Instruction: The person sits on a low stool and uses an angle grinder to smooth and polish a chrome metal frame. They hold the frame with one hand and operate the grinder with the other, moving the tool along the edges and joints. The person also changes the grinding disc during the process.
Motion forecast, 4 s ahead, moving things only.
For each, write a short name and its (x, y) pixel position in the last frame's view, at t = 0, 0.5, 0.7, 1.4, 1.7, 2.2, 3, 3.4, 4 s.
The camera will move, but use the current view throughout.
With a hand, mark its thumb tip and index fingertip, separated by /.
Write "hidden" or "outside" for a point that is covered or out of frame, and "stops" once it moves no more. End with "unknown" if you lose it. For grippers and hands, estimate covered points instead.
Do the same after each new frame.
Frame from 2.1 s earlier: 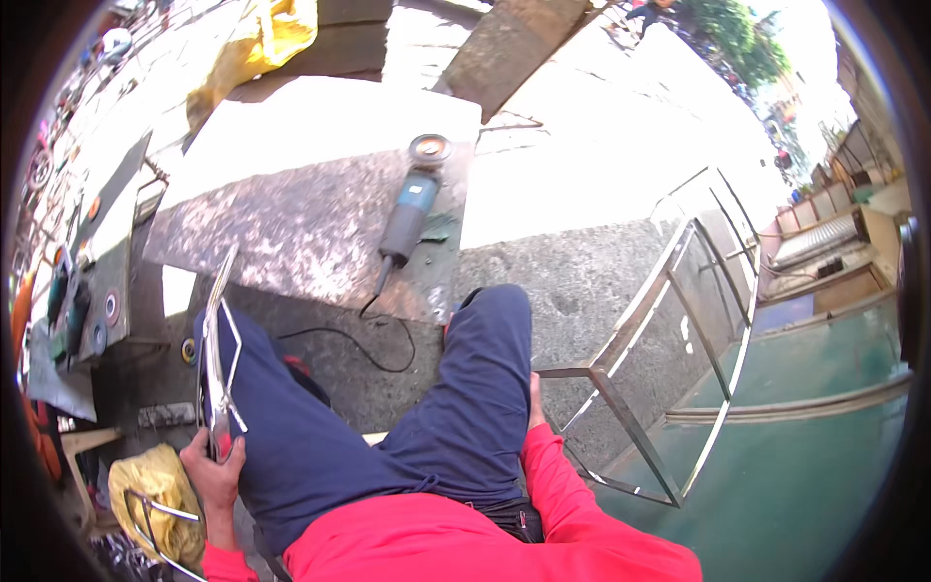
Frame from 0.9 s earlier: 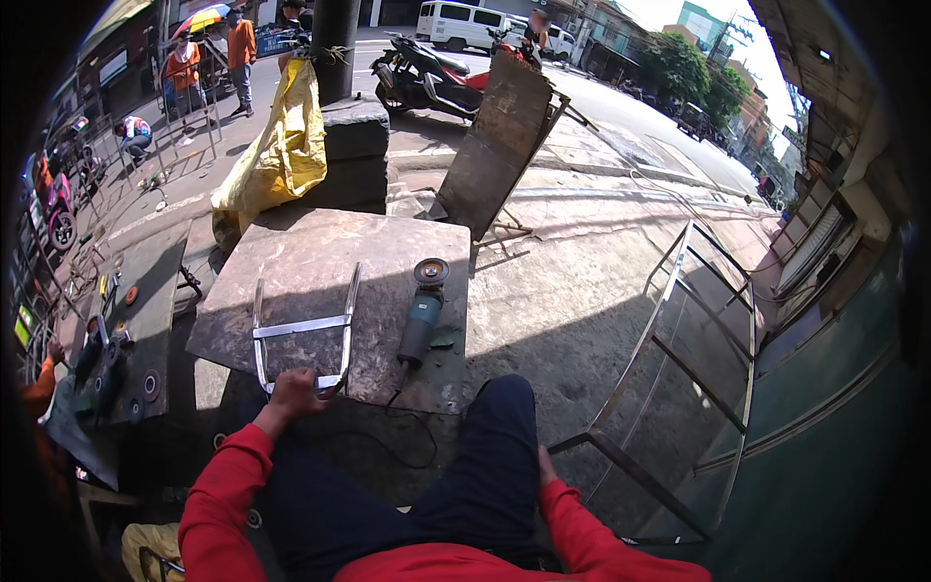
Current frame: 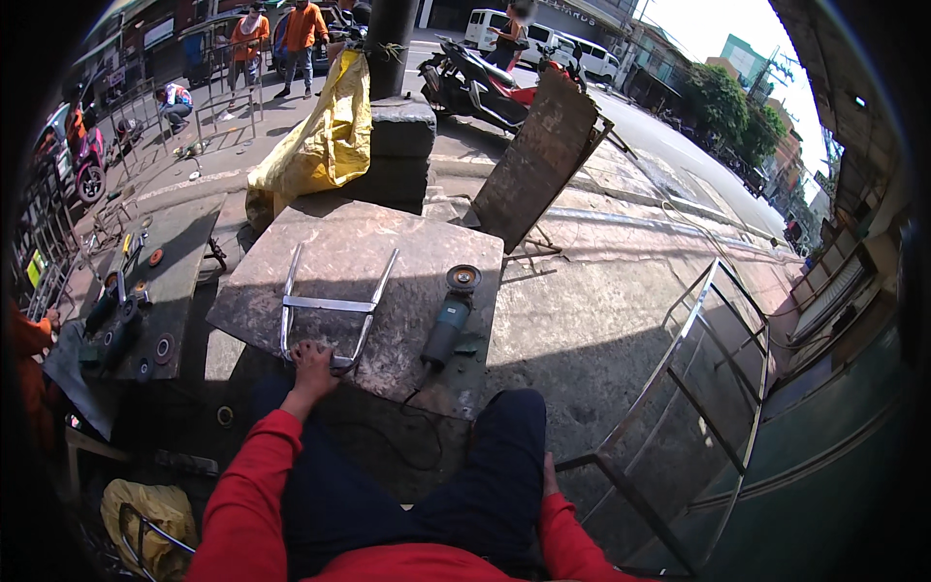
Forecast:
teal and black angle grinder with orange disc: (449, 323) (449, 323) (449, 323) (449, 323) (449, 323) (449, 323) (449, 320) (455, 326) (514, 315)
left hand: (339, 377)/(329, 355) (339, 378)/(328, 356) (339, 377)/(328, 354) (349, 353)/(336, 338) (371, 358)/(356, 345) (414, 371)/(399, 357) (446, 363)/(426, 356) (469, 348)/(457, 355) (510, 373)/(493, 359)
right hand: (543, 449)/(521, 449) (543, 450)/(518, 450) (542, 456)/(518, 457) (532, 454)/(513, 455) (533, 452)/(517, 453) (584, 327)/(578, 323) (469, 331)/(467, 345) (474, 317)/(443, 328) (530, 311)/(497, 301)

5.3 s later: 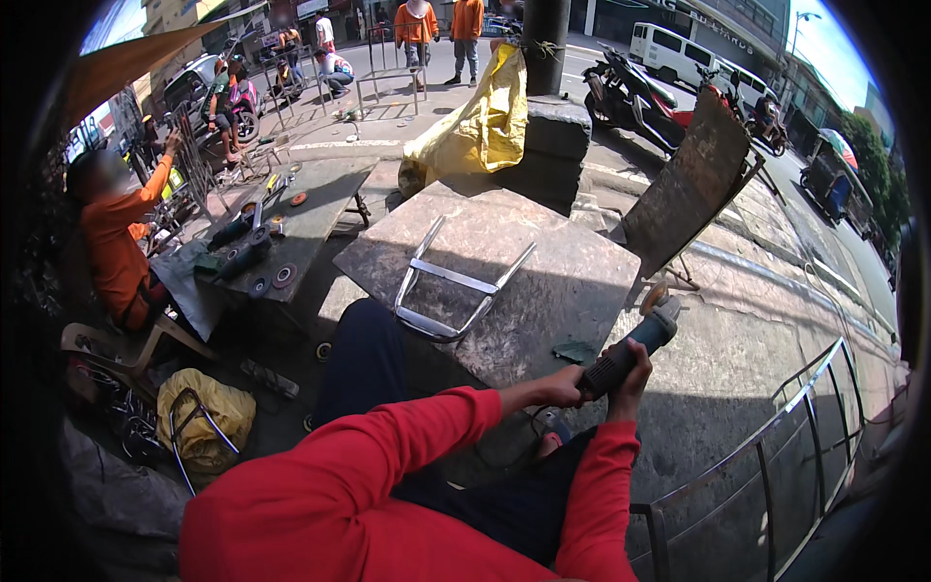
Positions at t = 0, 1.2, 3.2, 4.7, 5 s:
chrome U-shaped metal frame: (454, 276) (444, 280) (443, 276) (417, 279) (415, 278)
teal and black angle grinder with orange disc: (634, 346) (606, 352) (556, 356) (517, 371) (511, 372)
left hand: (597, 399)/(594, 390) (400, 308)/(395, 310) (373, 267)/(366, 254) (365, 226)/(341, 219) (361, 227)/(339, 219)
right hand: (634, 340)/(622, 343) (593, 351)/(597, 353) (540, 366)/(552, 365) (501, 381)/(521, 381) (496, 381)/(515, 383)

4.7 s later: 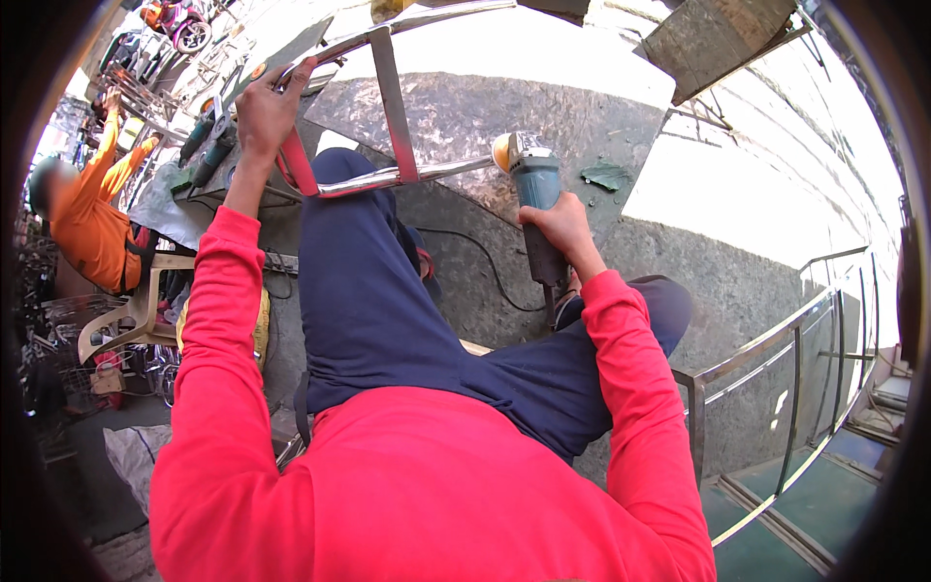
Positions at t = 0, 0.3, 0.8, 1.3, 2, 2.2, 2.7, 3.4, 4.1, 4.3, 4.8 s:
chrome U-shaped metal frame: (393, 105) (390, 104) (390, 108) (391, 114) (396, 121) (399, 128) (406, 144) (406, 148) (404, 142) (399, 132) (383, 110)
teal and black angle grinder with orange disc: (540, 202) (533, 205) (530, 199) (523, 201) (529, 196) (501, 212) (497, 215) (532, 188) (528, 188) (499, 208) (490, 204)
left hand: (315, 63)/(288, 68) (311, 66)/(286, 68) (309, 71)/(287, 68) (310, 86)/(288, 82) (312, 98)/(289, 86) (313, 109)/(289, 94) (324, 137)/(297, 111) (322, 148)/(297, 116) (320, 138)/(295, 110) (314, 121)/(290, 103) (303, 82)/(283, 82)
right hand: (521, 215)/(545, 214) (515, 216)/(538, 216) (513, 208)/(533, 215) (505, 214)/(526, 218) (513, 207)/(530, 213) (488, 231)/(507, 227) (485, 235)/(508, 233) (516, 196)/(536, 208) (509, 197)/(532, 208) (486, 223)/(509, 223) (479, 222)/(501, 220)

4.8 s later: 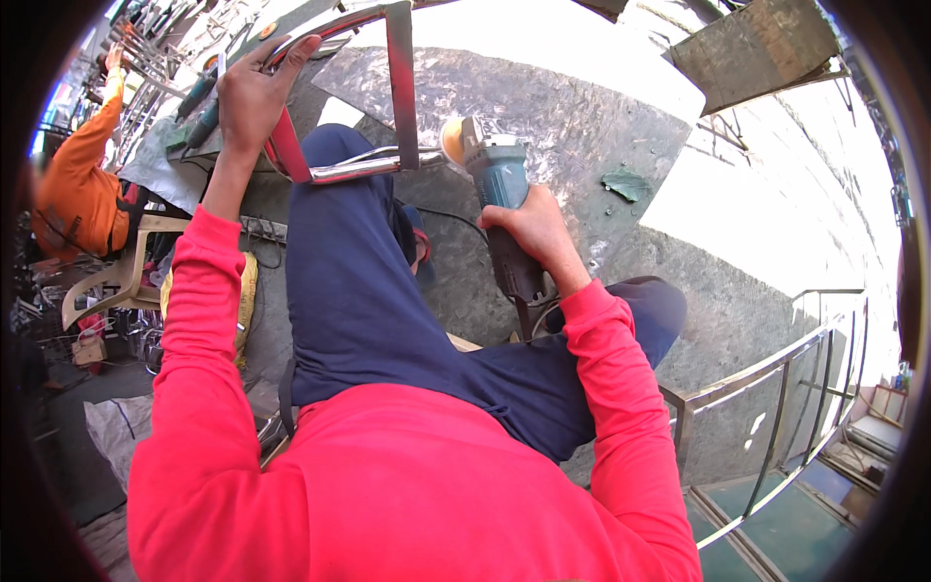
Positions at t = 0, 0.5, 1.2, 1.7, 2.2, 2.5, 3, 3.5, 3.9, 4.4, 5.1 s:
chrome U-shaped metal frame: (403, 86) (390, 80) (383, 79) (378, 81) (371, 88) (369, 90) (368, 89) (369, 89) stops
teal and black angle grinder with orange disc: (505, 199) (497, 199) (531, 182) (534, 179) (525, 178) (501, 186) (510, 183) (523, 182) (529, 183) (507, 174) (484, 183)
left hand: (316, 45)/(294, 43) (308, 37)/(281, 45) (304, 44)/(267, 62) (302, 53)/(268, 82) (298, 69)/(278, 97) stops
right hand: (492, 218)/(514, 217) (479, 219)/(500, 217) (509, 188)/(528, 200) (516, 183)/(528, 196) (507, 185)/(525, 195) (481, 197)/(499, 201) (492, 192)/(509, 201) (505, 188)/(518, 198) (510, 182)/(520, 195) (483, 186)/(507, 193) (462, 199)/(489, 202)

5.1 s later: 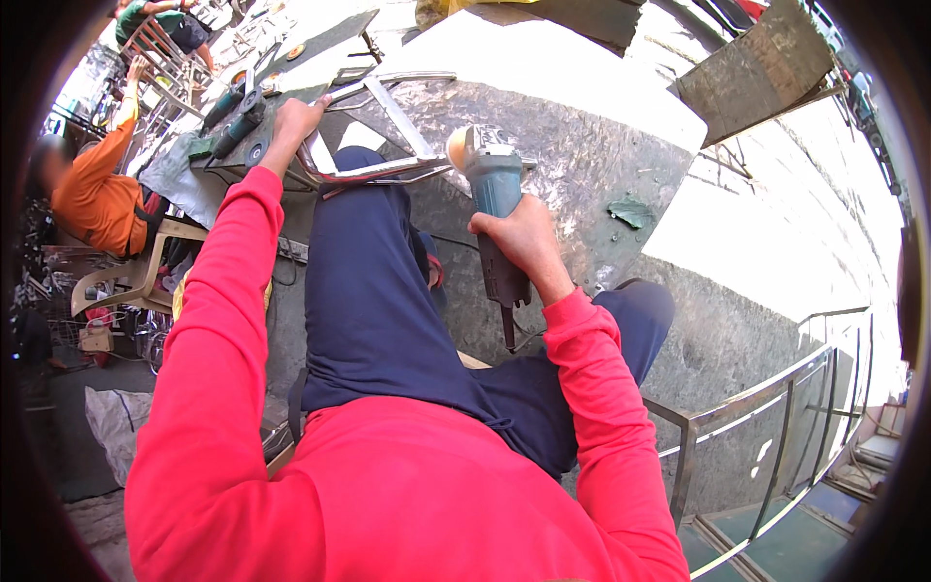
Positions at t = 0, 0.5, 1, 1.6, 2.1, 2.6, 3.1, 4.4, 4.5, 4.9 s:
chrome U-shaped metal frame: (399, 116) (411, 118) (422, 109) (418, 111) (423, 108) (425, 113) (430, 118) (419, 117) stops
teal and black angle grinder with orange disc: (498, 208) (503, 209) (538, 207) (549, 206) (551, 218) (534, 228) (523, 235) (500, 232) stops
left hand: (331, 97)/(301, 119) (338, 97)/(312, 114) (355, 99)/(335, 106) (344, 106)/(336, 106) (339, 95)/(336, 93) (332, 85)/(317, 75) (314, 94)/(314, 71) (313, 85)/(307, 68) (312, 87)/(306, 70) (308, 91)/(301, 82)
right hand: (476, 222)/(502, 227) (486, 222)/(504, 225) (526, 205)/(537, 211) (535, 202)/(545, 212) (538, 213)/(549, 221) (516, 238)/(532, 240) (503, 248)/(527, 244) (485, 251)/(519, 233) stops

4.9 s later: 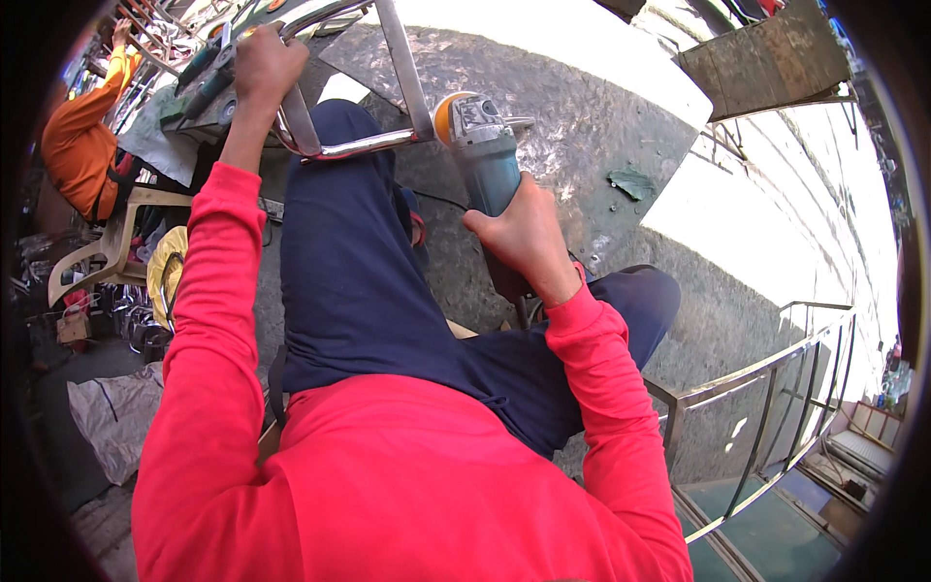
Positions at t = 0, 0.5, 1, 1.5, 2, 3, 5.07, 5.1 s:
chrome U-shaped metal frame: (403, 67) (398, 67) (397, 67) (407, 68) (428, 71) (443, 92) (444, 105) (444, 106)
teal and black angle grinder with orange disc: (493, 191) (503, 183) (502, 180) (522, 189) (525, 192) (510, 190) stops
left hand: (288, 39)/(280, 30) (285, 46)/(275, 37) (285, 52)/(275, 43) (289, 36)/(278, 23) (294, 43)/(298, 18) (304, 69)/(312, 36) (302, 80)/(311, 48) (301, 83)/(310, 52)
right hand: (478, 211)/(514, 193) (484, 204)/(522, 189) (484, 200)/(518, 185) (498, 199)/(524, 196) (503, 203)/(530, 201) (493, 206)/(520, 208) stops

